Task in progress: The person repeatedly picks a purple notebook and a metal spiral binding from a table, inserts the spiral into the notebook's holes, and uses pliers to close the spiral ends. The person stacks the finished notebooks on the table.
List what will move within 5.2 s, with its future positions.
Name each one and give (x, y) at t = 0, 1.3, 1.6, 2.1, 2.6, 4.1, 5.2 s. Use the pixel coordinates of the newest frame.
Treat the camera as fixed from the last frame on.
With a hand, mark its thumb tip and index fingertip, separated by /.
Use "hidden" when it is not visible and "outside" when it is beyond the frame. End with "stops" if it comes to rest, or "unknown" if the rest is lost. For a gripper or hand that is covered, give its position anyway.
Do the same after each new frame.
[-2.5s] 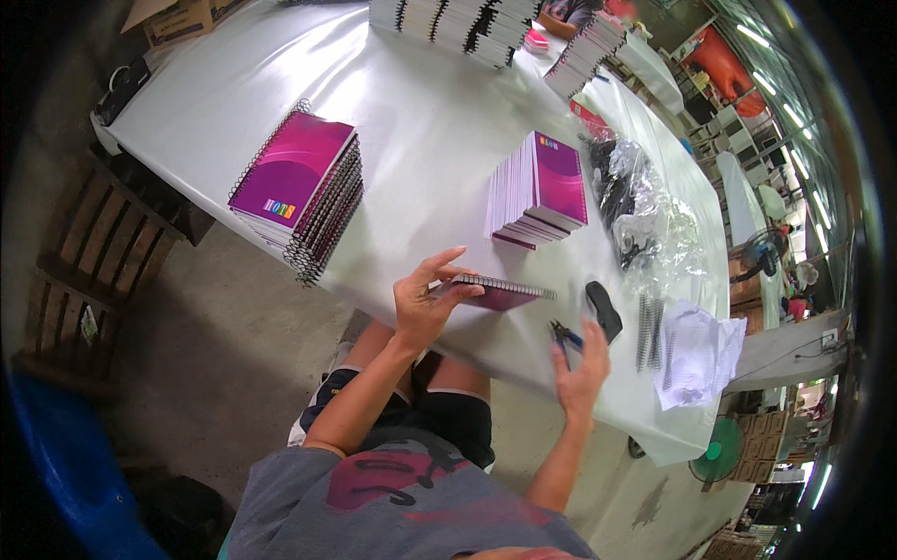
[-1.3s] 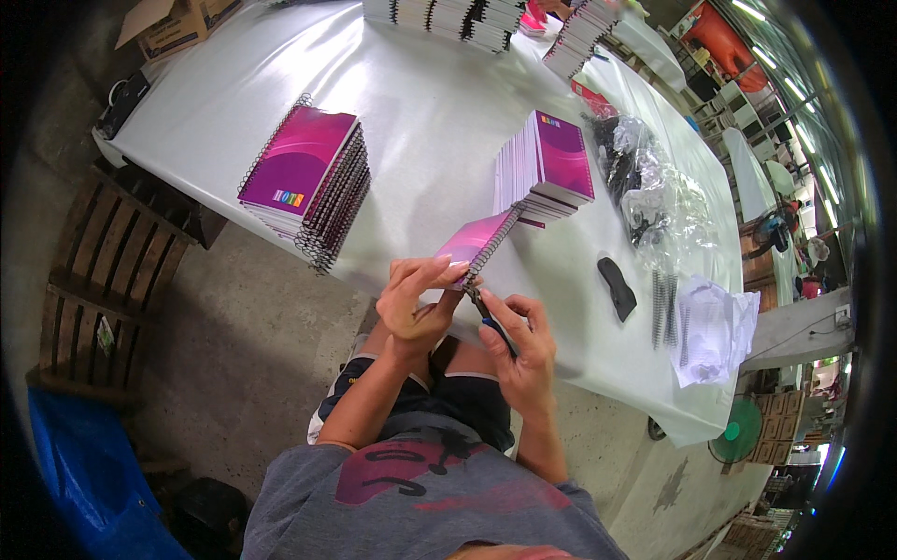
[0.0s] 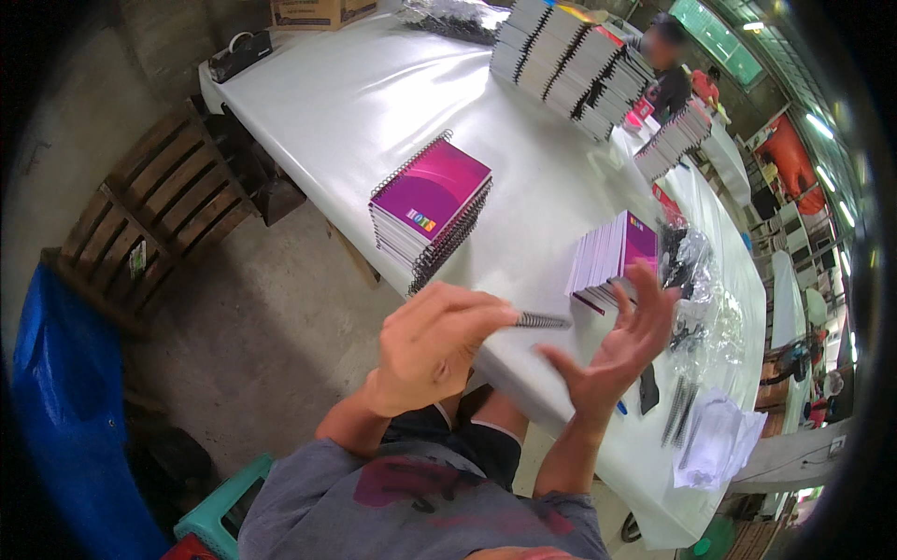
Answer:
purple notebook: (521, 319) (434, 184) stops
purple notebook: (642, 245) (642, 245) (639, 257) (563, 346) (548, 345) stops
metal spiral binding: hidden hidden hidden hidden (674, 392) (596, 383) (596, 386)
left hand: (486, 318)/(503, 303) (342, 216)/(336, 181) (309, 302)/(285, 249) (584, 378)/(604, 349) (570, 373)/(563, 353) stops
right hand: (545, 328)/(623, 274) (530, 180)/(561, 150) (645, 283)/(656, 288) (586, 364)/(590, 344) (666, 392)/(680, 389) (587, 382)/(592, 369) (584, 385)/(590, 370)

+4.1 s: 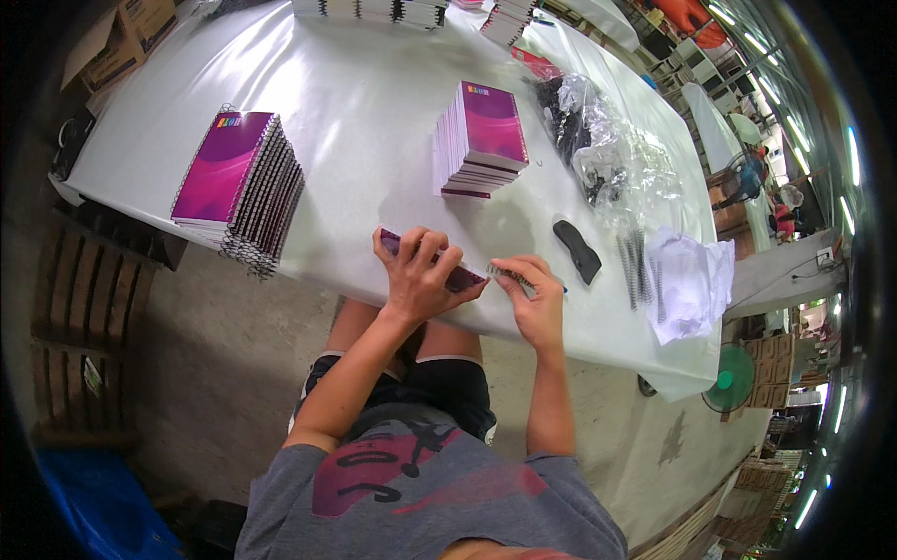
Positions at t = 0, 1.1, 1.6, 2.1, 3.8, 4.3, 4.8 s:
purple notebook: (432, 263) (435, 258) (430, 259) (436, 259) (438, 266) (448, 272) (449, 269)
metal spiral binding: (510, 277) (511, 280) (505, 293) (509, 305) (512, 303) (495, 294) (479, 281)
flat black rubber pad: (577, 251) (577, 251) (577, 251) (576, 235) (481, 265) (467, 251) (465, 255)
left hand: (481, 279)/(454, 260) (477, 277)/(461, 258) (470, 283)/(455, 260) (475, 289)/(452, 262) (465, 283)/(438, 251) (460, 279)/(425, 235) (458, 280)/(418, 232)
right hand: (500, 279)/(498, 264) (498, 285)/(496, 266) (516, 275)/(508, 255) (576, 258)/(576, 240) (486, 267)/(474, 255) (475, 257)/(460, 244) (464, 253)/(446, 237)

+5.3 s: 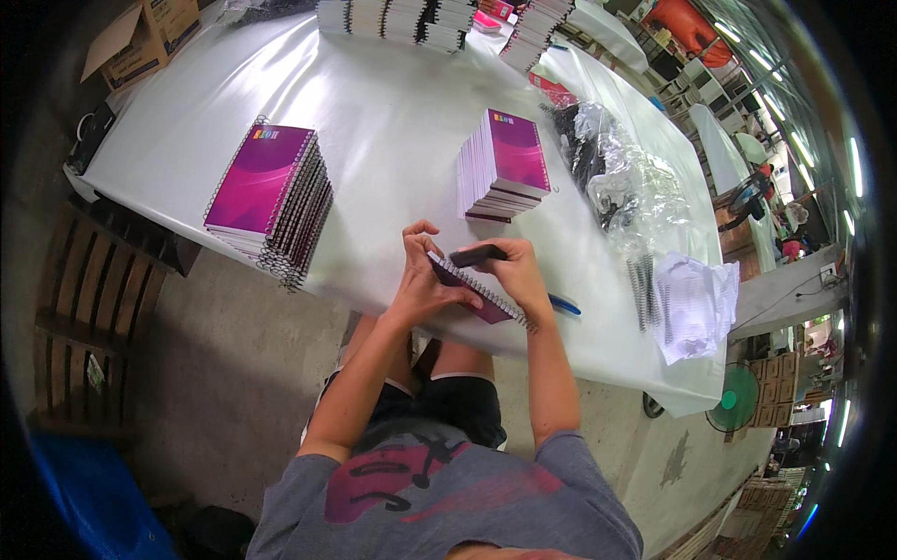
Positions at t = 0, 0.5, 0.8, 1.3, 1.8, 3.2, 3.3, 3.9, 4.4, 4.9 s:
purple notebook: (471, 288) (473, 291) (470, 285) (464, 257) (444, 246) (349, 205) (295, 161) (260, 176) stops
metal spiral binding: (484, 291) (480, 287) (477, 270) (471, 252) (458, 248) (313, 172) (255, 137) (231, 159) stops
blue-handled pliers: (561, 304) (561, 304) (561, 304) (541, 306) (431, 345) (545, 308) stops
flat black rubber pad: (476, 255) (460, 250) (585, 248) (589, 277) stops
left hand: (481, 305)/(432, 245) (477, 306)/(446, 251) (449, 264)/(432, 246) (436, 271)/(411, 230) (424, 282)/(427, 261) (246, 281)/(223, 261) (218, 231)/(197, 215) (189, 214)/(215, 186) (166, 243)/(179, 206) (238, 383)/(195, 363)
right hand: (476, 262)/(465, 251) (468, 262)/(455, 247) (587, 270)/(590, 249) (532, 313)/(547, 289) (458, 336)/(462, 296) (415, 178)/(447, 120) (359, 124)/(385, 76) (305, 112)/(301, 106) (325, 118)/(348, 85) (533, 173)/(544, 182)

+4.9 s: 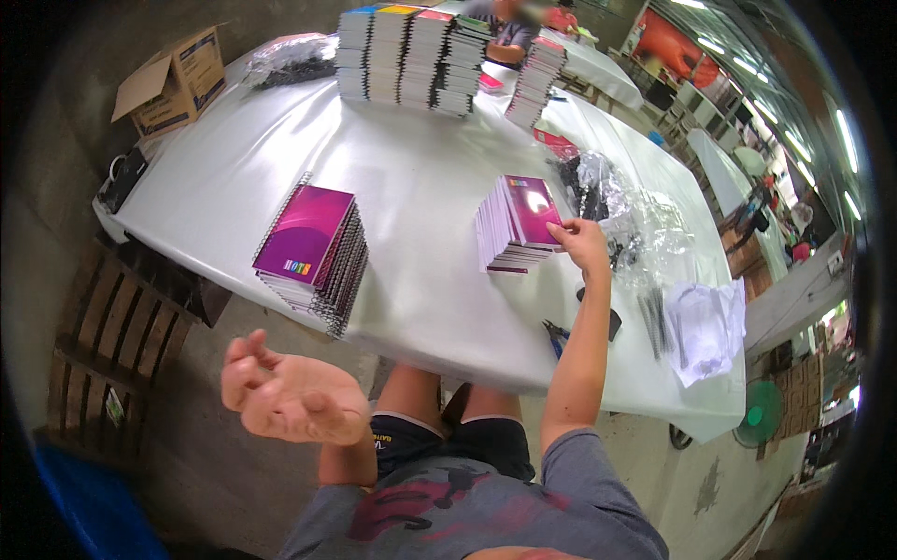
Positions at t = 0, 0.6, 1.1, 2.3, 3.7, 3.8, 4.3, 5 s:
purple notebook: (533, 210) (539, 204) (578, 191) (587, 233) (556, 294) (518, 320) (506, 335) (499, 334)
purple cover sheet: hidden hidden hidden (578, 217) (526, 217) stops
left hand: (307, 399)/(268, 381) (539, 272)/(533, 225) (535, 275)/(531, 234) (557, 228)/(572, 202) (486, 240)/(466, 198) (489, 290)/(464, 245) (508, 335)/(505, 306) (534, 350)/(511, 327)
right hand: (547, 225)/(557, 232) (545, 218)/(552, 218) (586, 208)/(593, 209) (577, 258)/(567, 239) (579, 321)/(585, 313) (550, 341)/(555, 329) (523, 349)/(558, 303) (650, 320)/(656, 307)

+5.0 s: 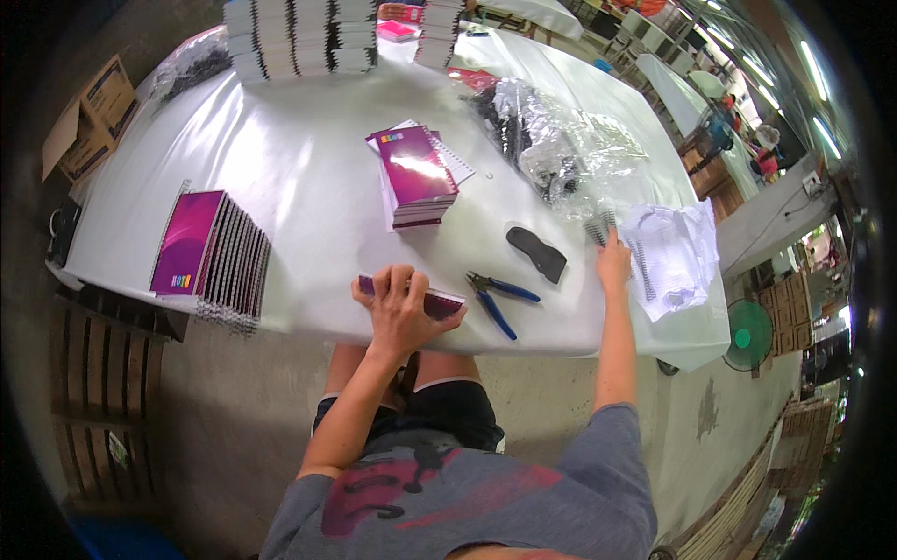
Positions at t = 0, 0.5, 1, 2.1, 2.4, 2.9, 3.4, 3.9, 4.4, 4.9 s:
metal spiral binding: hidden (625, 235) (484, 296) (458, 302) (485, 318) (473, 327) (472, 329) (471, 330) (481, 341) (479, 331)
flat black rubber pad: (537, 253) (537, 253) (537, 253) (537, 253) (537, 253) (535, 243) (516, 297) (455, 297) (473, 306) (443, 287)
left hand: (458, 306)/(424, 287) (449, 302)/(411, 286) (447, 304)/(411, 287) (434, 302)/(405, 283) (435, 305)/(406, 288) (428, 316)/(399, 293) (431, 325)/(394, 303) (431, 321)/(397, 298) (431, 321)/(396, 300) (426, 318)/(395, 290)
right hand: (601, 248)/(607, 233) (634, 238)/(632, 210) (471, 300)/(468, 284) (445, 303)/(448, 294) (444, 297)/(450, 295) (551, 268)/(548, 241) (499, 293)/(489, 287) (453, 304)/(448, 298) (452, 300)/(443, 293) (443, 295)/(436, 290)

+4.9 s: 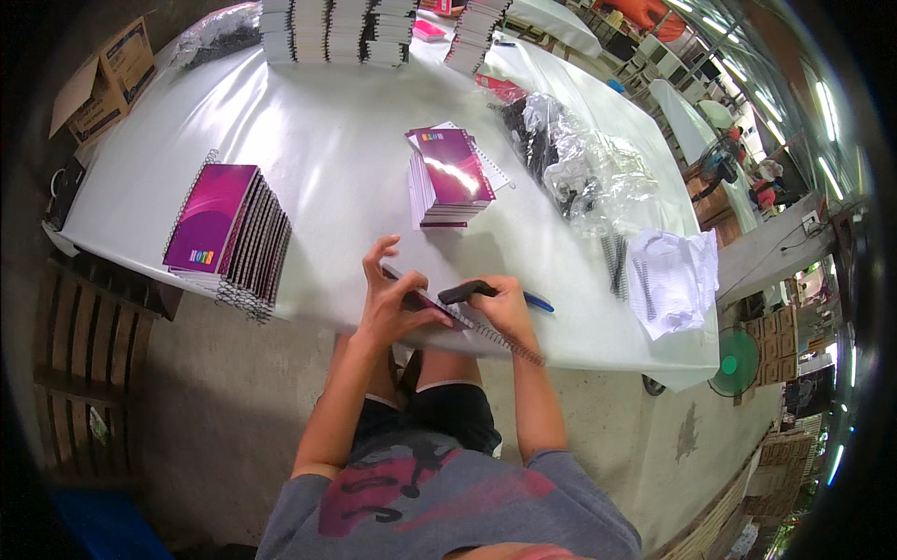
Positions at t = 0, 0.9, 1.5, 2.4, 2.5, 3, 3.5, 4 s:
purple notebook: (423, 300) (421, 300) (421, 302) (427, 310) (425, 310) (438, 304) (446, 303) (428, 266)
metal spiral binding: (498, 337) (489, 341) (455, 320) (450, 321) (449, 322) (448, 305) (455, 299) (438, 257)
blue-handled pliers: (535, 301) (535, 301) (535, 301) (535, 301) (535, 301) (535, 301) (535, 301) (502, 301)
flat black rubber pad: (467, 291) (456, 301) (449, 281) (439, 280) (434, 282) (435, 279) (488, 257) (562, 266)
left hand: (447, 320)/(421, 289) (441, 316)/(417, 285) (437, 316)/(411, 281) (433, 321)/(389, 264) (431, 321)/(391, 265) (442, 315)/(404, 271) (432, 287)/(407, 265) (401, 277)/(372, 250)
right hand: (465, 299)/(459, 294) (451, 299)/(445, 289) (448, 290)/(442, 278) (423, 286)/(419, 271) (422, 289)/(417, 275) (442, 284)/(431, 270) (497, 268)/(495, 251) (507, 309)/(520, 279)

